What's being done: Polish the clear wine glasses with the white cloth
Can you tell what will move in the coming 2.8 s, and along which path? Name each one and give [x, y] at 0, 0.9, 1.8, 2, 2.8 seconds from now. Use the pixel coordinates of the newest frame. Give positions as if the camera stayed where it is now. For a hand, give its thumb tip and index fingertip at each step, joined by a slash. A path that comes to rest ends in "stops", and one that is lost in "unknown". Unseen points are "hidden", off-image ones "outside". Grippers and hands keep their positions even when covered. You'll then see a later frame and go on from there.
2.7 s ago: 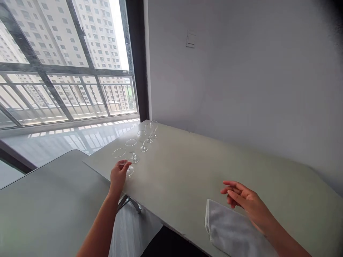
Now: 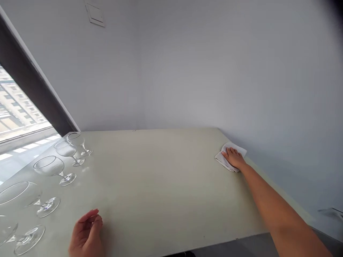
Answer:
white cloth: [231, 156] [193, 213] [162, 174] [156, 182] [164, 186]
left hand: [99, 217]/[96, 213] [100, 217]/[95, 210] [108, 187]/[108, 180] [124, 175]/[126, 170] [150, 171]/[147, 163]
right hand: [222, 152]/[226, 148] [198, 223]/[183, 209] [154, 180]/[152, 177] [156, 173]/[155, 175] [165, 173]/[162, 172]

